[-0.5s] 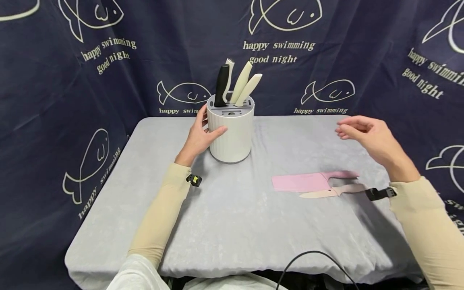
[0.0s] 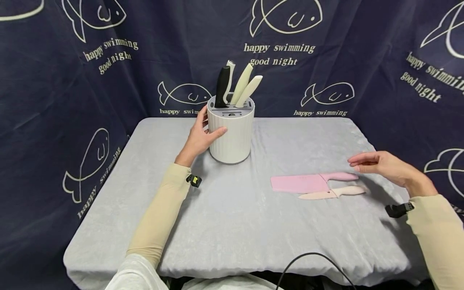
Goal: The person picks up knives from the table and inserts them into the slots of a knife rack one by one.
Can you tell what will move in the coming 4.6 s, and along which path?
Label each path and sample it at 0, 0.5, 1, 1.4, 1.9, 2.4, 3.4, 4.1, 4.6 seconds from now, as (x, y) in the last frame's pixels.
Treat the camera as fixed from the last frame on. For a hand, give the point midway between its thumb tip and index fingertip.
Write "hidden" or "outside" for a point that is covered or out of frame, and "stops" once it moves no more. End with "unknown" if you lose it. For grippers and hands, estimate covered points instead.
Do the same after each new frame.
pink cleaver: (312, 182) (312, 182) (313, 183) (315, 179) (310, 162) (296, 145) (269, 72) (239, 89) (230, 101)
right hand: (358, 167) (354, 176) (351, 179) (355, 172) (346, 138) (324, 110) (313, 21) (259, 50) (237, 76)

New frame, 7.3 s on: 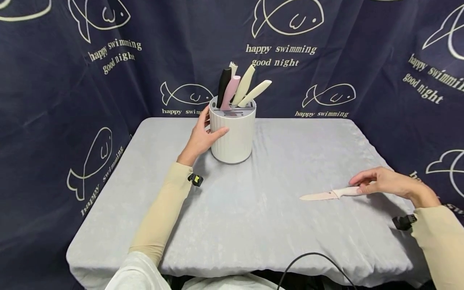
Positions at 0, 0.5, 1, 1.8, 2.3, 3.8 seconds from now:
small pale pink knife: (335, 194) (334, 194) (332, 178) (318, 123) (277, 84) (241, 105)
right hand: (361, 190) (363, 195) (363, 169) (354, 107) (311, 63) (261, 88)

